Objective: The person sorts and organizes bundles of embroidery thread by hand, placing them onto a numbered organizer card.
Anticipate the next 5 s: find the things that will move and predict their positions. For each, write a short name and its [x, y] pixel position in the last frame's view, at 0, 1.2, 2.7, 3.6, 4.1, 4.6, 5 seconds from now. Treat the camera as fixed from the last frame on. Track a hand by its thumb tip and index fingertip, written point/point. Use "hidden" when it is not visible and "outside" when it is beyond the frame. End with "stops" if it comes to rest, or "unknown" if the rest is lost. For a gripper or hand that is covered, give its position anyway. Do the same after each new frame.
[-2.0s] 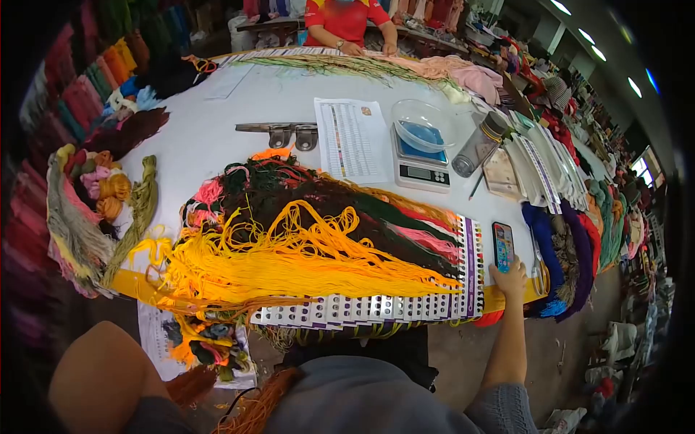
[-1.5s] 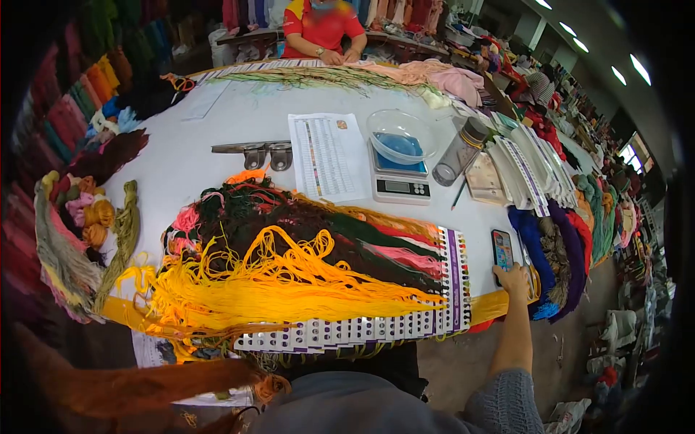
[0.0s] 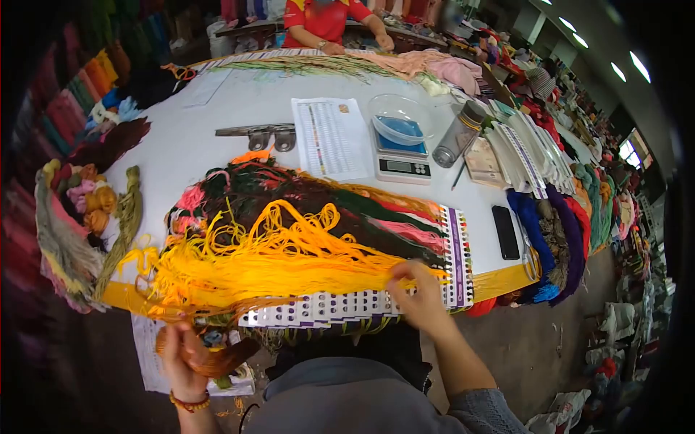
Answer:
golden-brown thread skein: [206, 356] [260, 348] [265, 338] [216, 294] [246, 301] [213, 330] [248, 332]
left hand: [169, 327]/[185, 327] [273, 332]/[295, 318] [286, 328]/[298, 324] [237, 285]/[241, 279] [276, 299]/[277, 293] [224, 320]/[246, 327] [273, 323]/[281, 303]
right hand: [393, 286]/[397, 275] [283, 350]/[284, 341] [307, 338]/[305, 335] [314, 311]/[314, 290] [316, 310]/[317, 292] [300, 319]/[300, 310] [273, 338]/[269, 328]

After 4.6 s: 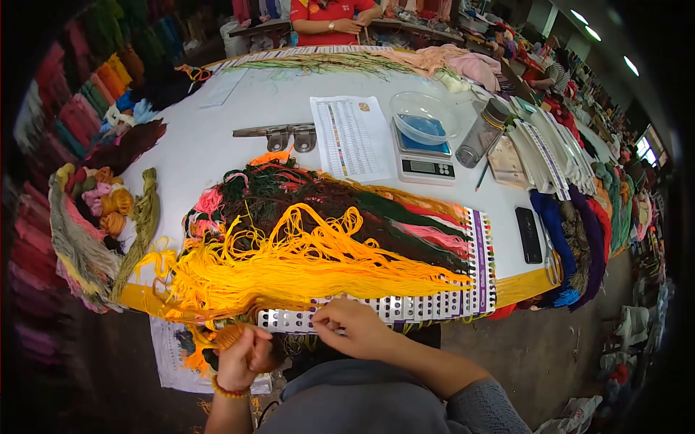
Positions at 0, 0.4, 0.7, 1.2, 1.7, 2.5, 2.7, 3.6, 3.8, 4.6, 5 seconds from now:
golden-brown thread skein: [231, 337] [267, 340] [263, 337] [262, 336] [263, 336] [262, 336] [267, 334] [267, 336] [264, 339] [265, 347] [222, 362]
left hand: [243, 328]/[265, 335] [293, 332]/[302, 311] [288, 325]/[300, 311] [291, 327]/[299, 316] [293, 328]/[301, 318] [292, 324]/[299, 315] [295, 325]/[301, 315] [293, 328]/[299, 319] [292, 331]/[295, 321] [295, 341]/[298, 328] [195, 335]/[205, 341]
right hand: [321, 328]/[321, 318] [293, 346]/[289, 336] [297, 333]/[293, 334] [301, 330]/[298, 332] [303, 329]/[300, 331] [303, 329]/[303, 331] [303, 329]/[302, 331] [303, 334]/[304, 334] [305, 337]/[306, 336] [309, 351]/[310, 347] [454, 272]/[453, 274]

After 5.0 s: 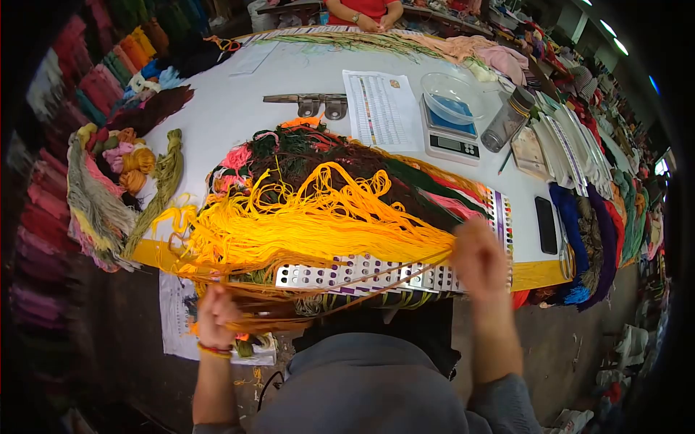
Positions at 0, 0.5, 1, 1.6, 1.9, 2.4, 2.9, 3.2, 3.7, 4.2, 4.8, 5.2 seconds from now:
golden-brown thread skein: [233, 318] [186, 329] [307, 272] [312, 268] [314, 268] [296, 274] [298, 278] [220, 285] [285, 310] [305, 310] [304, 305] [302, 304]
golden-brown thread strand: [402, 277] [593, 251] [444, 264] [445, 263] [446, 263] [447, 262] [434, 258] [308, 261] hidden hidden hidden hidden
left hand: [209, 288]/[219, 294] [141, 306]/[149, 305] [350, 273]/[353, 270] [366, 268]/[372, 266] [366, 263]/[371, 267] [334, 268]/[340, 267] [338, 261]/[355, 260] [192, 244]/[196, 257] [310, 296]/[332, 283] [317, 291]/[347, 288] [335, 306]/[339, 283] [331, 302]/[337, 278]
right hand: [481, 232]/[479, 235] [639, 215]/[637, 211] [381, 266]/[380, 262] [374, 266]/[380, 263] [373, 265]/[378, 260] [381, 273]/[383, 266] [358, 282]/[374, 258] [356, 285]/[372, 258] [324, 315]/[323, 307] [341, 314]/[338, 312] [348, 314]/[345, 315] [350, 309]/[350, 310]

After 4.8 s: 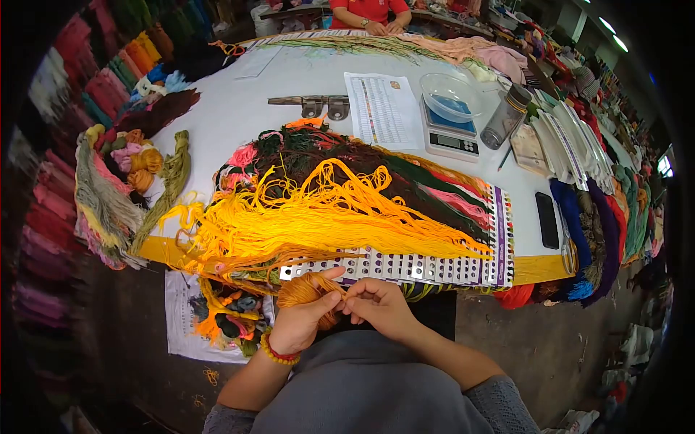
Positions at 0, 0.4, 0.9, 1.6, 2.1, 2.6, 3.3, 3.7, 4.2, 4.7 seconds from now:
golden-brown thread skein: [306, 293] [304, 291] [241, 312] [264, 293] [325, 261] [328, 262] [334, 275] [311, 274] [214, 274] [309, 297]
golden-brown thread strand: hidden hidden [442, 268] [468, 253] [459, 250] [461, 251] [461, 249] [431, 250] [303, 257] hidden
left hand: [336, 293]/[340, 272] [333, 289]/[339, 267] [208, 287]/[213, 293] [287, 272]/[308, 275] [374, 259]/[377, 258] [382, 256]/[389, 259] [356, 255]/[370, 255] [317, 246]/[326, 257] [219, 256]/[232, 249] [311, 274]/[348, 272]
right hand: [349, 301]/[346, 303] [351, 297]/[352, 298] [535, 222]/[535, 229] [389, 257]/[387, 246] [387, 259]/[390, 256] [388, 257]/[394, 253] [394, 263]/[397, 255] [368, 273]/[384, 250] [359, 281]/[366, 262] [346, 296]/[340, 293]

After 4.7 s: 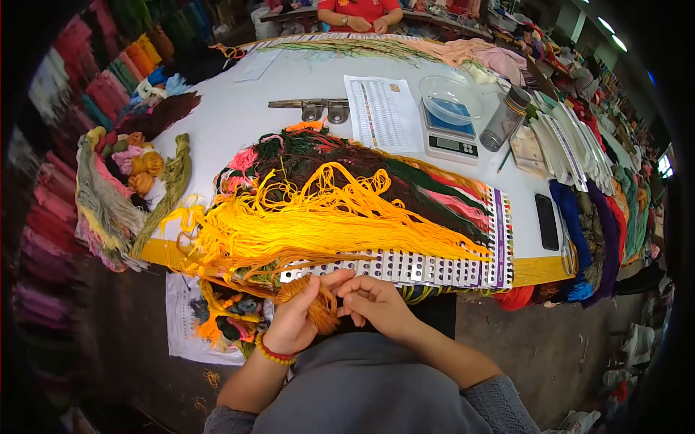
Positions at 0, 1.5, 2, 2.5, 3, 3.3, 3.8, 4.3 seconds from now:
golden-brown thread skein: [309, 299] [303, 291] [301, 291] [230, 315] [192, 318] [252, 330] [351, 267] [355, 263]
golden-brown thread strand: hidden hidden hidden [484, 261] [569, 273] [537, 268] [476, 249] [473, 250]
left hand: [311, 277]/[348, 275] [333, 290]/[339, 269] [327, 285]/[339, 279] [180, 296]/[188, 296] [142, 302]/[151, 303] [250, 298]/[265, 302] [382, 257]/[386, 265] [389, 259]/[394, 257]
right hand: [345, 298]/[340, 296] [346, 301]/[346, 300] [349, 300]/[350, 303] [600, 225]/[595, 230] [641, 232]/[640, 233] [563, 217]/[560, 215] [400, 267]/[404, 258] [399, 260]/[405, 258]

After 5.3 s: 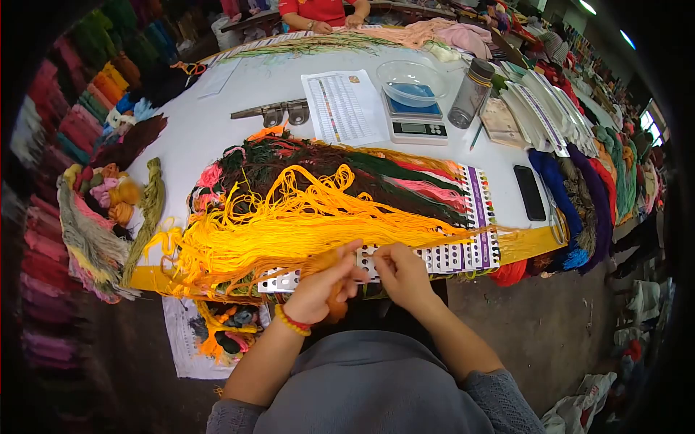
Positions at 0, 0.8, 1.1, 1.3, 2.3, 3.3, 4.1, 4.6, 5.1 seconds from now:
golden-brown thread skein: [324, 273] [166, 299] [280, 311] [292, 312] [287, 303] [279, 304] [282, 304] [260, 325] [218, 347]
golden-brown thread strand: [440, 242] [286, 265] hidden hidden hidden hidden hidden hidden hidden
golden-brown thread strand: hidden hidden hidden hidden hidden hidden hidden [342, 307] [511, 270]
left hand: [344, 258]/[359, 256] [150, 270]/[157, 260] [298, 293]/[327, 282] [291, 287]/[329, 280] [311, 301]/[316, 280] [305, 299]/[315, 292] [314, 305]/[316, 286] [247, 310]/[254, 325] [173, 335]/[180, 339]
right hand: [375, 263]/[379, 256] [352, 275]/[360, 254] [312, 313]/[311, 306] [324, 300]/[319, 301] [329, 308]/[327, 308] [328, 311]/[327, 310] [327, 306]/[327, 304] [403, 265]/[399, 269] [615, 176]/[613, 182]

